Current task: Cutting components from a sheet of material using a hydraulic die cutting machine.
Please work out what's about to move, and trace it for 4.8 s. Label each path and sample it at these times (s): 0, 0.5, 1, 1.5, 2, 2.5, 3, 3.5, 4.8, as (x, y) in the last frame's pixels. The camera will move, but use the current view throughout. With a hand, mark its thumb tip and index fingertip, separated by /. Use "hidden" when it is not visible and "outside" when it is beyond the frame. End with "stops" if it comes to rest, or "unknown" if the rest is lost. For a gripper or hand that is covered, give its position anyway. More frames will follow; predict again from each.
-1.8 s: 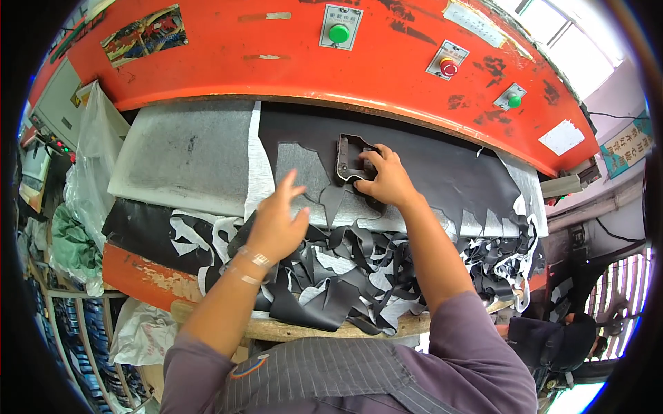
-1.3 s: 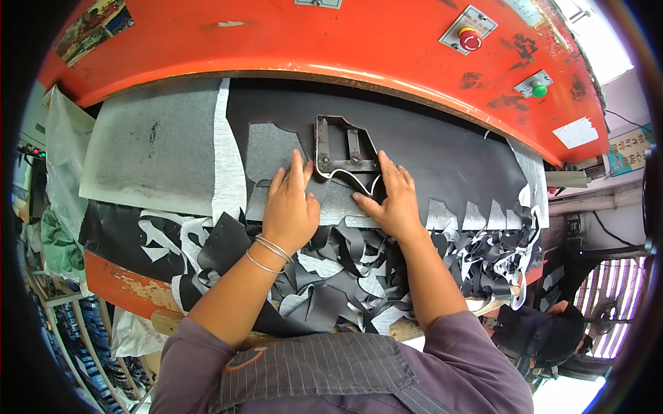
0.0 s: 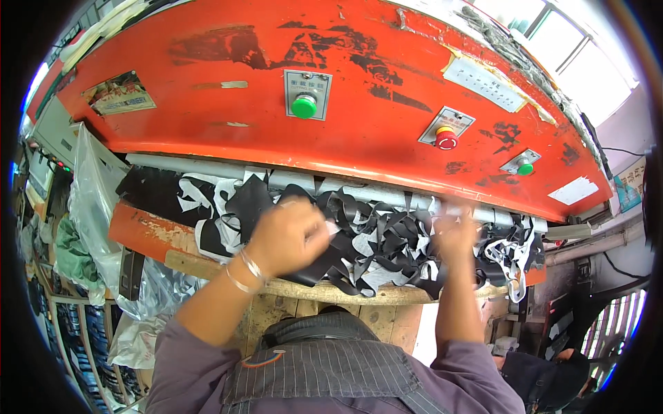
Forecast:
metal cutting die: hidden hidden (339, 151) (329, 201) (339, 215) (383, 155) (385, 160) (389, 167) (389, 167)
sliding press table with grey cutting board: (321, 228) (321, 221) (332, 209) (332, 209) (332, 209) (332, 209) (332, 209) (332, 209) (347, 215)
black cut leather piece: hidden hidden hidden (316, 213) (312, 239) (281, 228) stops
left hand: (328, 235)/(310, 237) (313, 307)/(312, 295) (324, 213)/(323, 188) (322, 199)/(324, 168) (317, 213)/(326, 212) (341, 183)/(330, 157) (362, 186)/(356, 156) (337, 151)/(330, 136) (372, 285)/(368, 271)
right hand: (427, 223)/(444, 201) (338, 307)/(339, 289) (345, 178)/(345, 148) (337, 228)/(331, 199) (346, 236)/(337, 222) (380, 176)/(389, 151) (393, 195)/(407, 164) (472, 158)/(493, 141) (393, 220)/(400, 194)

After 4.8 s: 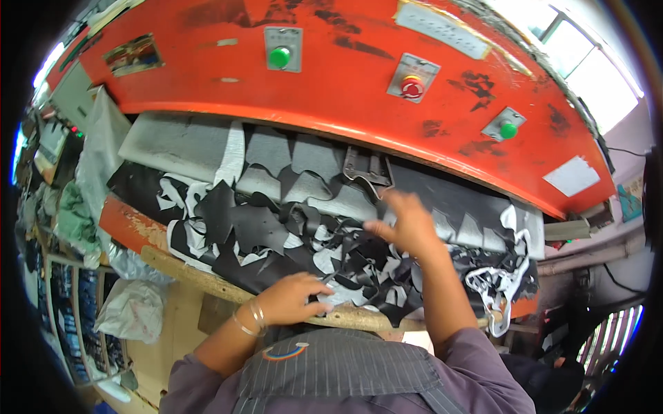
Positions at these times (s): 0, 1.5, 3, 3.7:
metal cutting die: (368, 169) (415, 178) (422, 198) hidden
sliding press table with grey cutting board: (321, 223) (346, 208) (346, 208) (346, 241)
black cut leather piece: hidden (360, 172) (254, 191) (254, 191)
left hand: (332, 307)/(331, 290) (360, 166)/(347, 157) (280, 109)/(281, 111) (362, 329)/(367, 311)
right hand: (369, 234)/(382, 204) (411, 216)/(424, 188) (533, 162)/(556, 158) (382, 328)/(389, 310)

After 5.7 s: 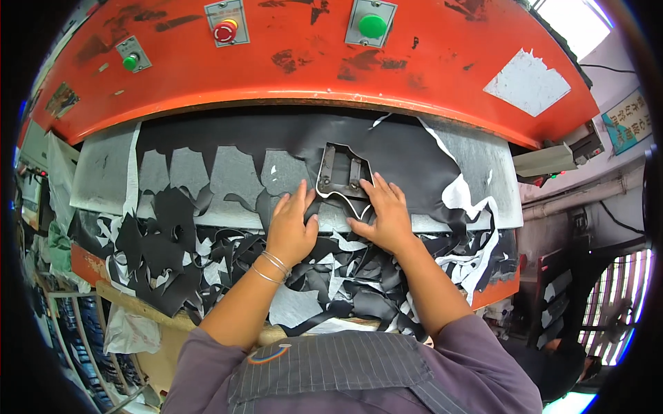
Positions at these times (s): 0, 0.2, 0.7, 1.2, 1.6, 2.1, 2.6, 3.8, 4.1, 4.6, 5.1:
metal cutting die: (344, 177) (343, 179) (335, 241) (336, 206) (336, 186) (336, 168) (357, 184) (391, 171) (393, 175) (394, 177) (403, 208)
sliding press table with grey cutting board: (295, 228) (293, 230) (280, 239) (280, 239) (294, 241) (319, 230) (327, 225) (327, 225) (327, 225) (324, 228) (297, 265)
black leather sheet: (300, 145) (298, 146) (313, 140) (313, 140) (313, 140) (313, 140) (313, 140) (313, 140) (313, 140) (306, 145) (336, 142)
black cut leather piece: hidden hidden hidden hidden hidden hidden (325, 187) (354, 293) (368, 282) stops
left hand: (314, 220)/(303, 182) (312, 222)/(301, 184) (92, 165)/(101, 157) (268, 346)/(261, 336) (297, 342)/(288, 331) (294, 300)/(295, 281) (352, 213)/(353, 184) (347, 301)/(349, 271) (365, 232)/(352, 184) (365, 230)/(358, 182) (140, 152)/(145, 143)
right hand: (352, 223)/(365, 181) (349, 223)/(364, 185) (359, 186)/(405, 145) (386, 299)/(408, 275) (465, 310)/(472, 294) (335, 208)/(350, 165) (362, 220)/(364, 184) (392, 199)/(398, 166) (400, 220)/(420, 180) (401, 220)/(422, 183) (408, 217)/(444, 167)

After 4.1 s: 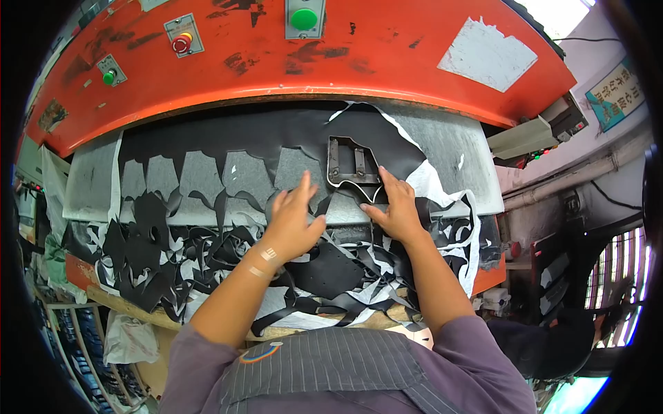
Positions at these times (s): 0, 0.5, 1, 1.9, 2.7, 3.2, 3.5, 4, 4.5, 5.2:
metal cutting die: (353, 166) (355, 168) (345, 197) hidden (369, 156) (348, 201) (387, 146) (389, 152) stops
sliding press table with grey cutting board: (285, 223) (287, 222) (251, 256) (284, 266) (318, 223) stops
black leather sheet: (269, 140) (270, 144) (285, 143) stops
black cut leather piece: hidden hidden hidden hidden hidden (332, 210) (307, 218) stops
left hand: (321, 224)/(306, 177) (325, 222)/(316, 175) (118, 163)/(123, 154) (313, 347)/(313, 326) (342, 230)/(338, 201) (322, 203)/(328, 197) (287, 197)/(268, 174) (376, 216)/(366, 176) (361, 185)/(352, 147) (362, 188)/(358, 151)
right hand: (362, 211)/(382, 169) (364, 211)/(383, 172) (351, 206)/(386, 153) (347, 338)/(347, 322) (371, 177)/(367, 149) (354, 228)/(354, 199) (376, 166)/(394, 158) (408, 182)/(413, 142) (406, 179)/(410, 149) (408, 175)/(413, 151)

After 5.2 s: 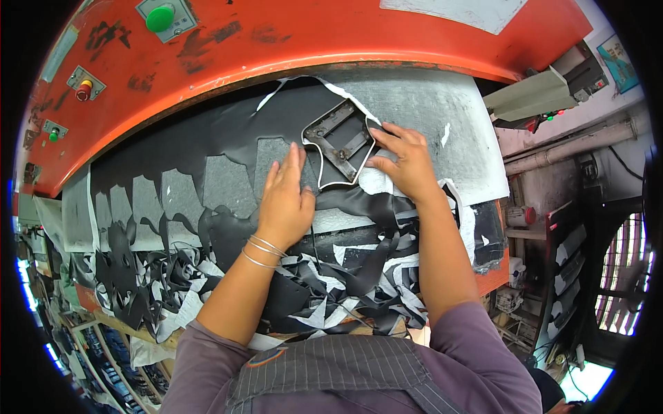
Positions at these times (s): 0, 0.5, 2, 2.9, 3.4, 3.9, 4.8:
metal cutting die: (341, 142) (342, 137) (356, 141) (345, 149) (343, 143) (347, 143) hidden
left hand: (305, 192)/(292, 146) (320, 217)/(308, 176) (335, 227)/(323, 195) (320, 206)/(309, 169) (318, 193)/(301, 153) (320, 195)/(304, 157) (55, 227)/(46, 220)
right hand: (369, 165)/(374, 132) (371, 158)/(376, 125) (374, 151)/(381, 156) (377, 165)/(377, 133) (375, 158)/(370, 127) (378, 157)/(370, 129) (117, 189)/(137, 161)

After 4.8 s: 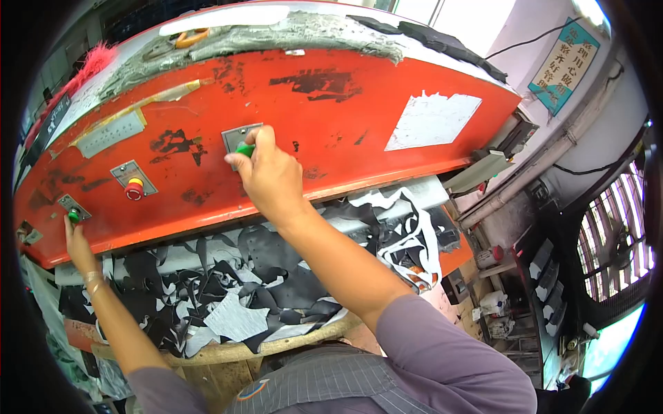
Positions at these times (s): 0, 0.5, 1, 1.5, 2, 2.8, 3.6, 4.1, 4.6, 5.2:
metal cutting die: hidden hidden (340, 185) (369, 171) (396, 247) (364, 295) (373, 299) (301, 174) (311, 166) (304, 173)
sliding press table with grey cutting board: (264, 279) (265, 276) (265, 263) (271, 259) stops
cut leather piece with white backing: hidden hidden hidden (367, 185) (382, 259) (299, 280) (264, 329) (271, 324) stops
left hand: (77, 227)/(65, 219) (300, 341)/(294, 334) (300, 323)/(294, 322) (318, 203)/(304, 182) (377, 241)/(371, 227) (280, 271)/(271, 270) (242, 317)/(227, 311) (254, 320)/(239, 312) (238, 318)/(217, 305) (274, 185)/(266, 173)
right hand: (231, 162)/(254, 147) (322, 342)/(320, 323) (319, 255)/(329, 241) (366, 160)/(368, 152) (386, 228)/(378, 236) (349, 306)/(347, 303) (383, 310)/(351, 283) (321, 188)/(292, 173) (332, 180)/(325, 144) (331, 177)/(332, 167)

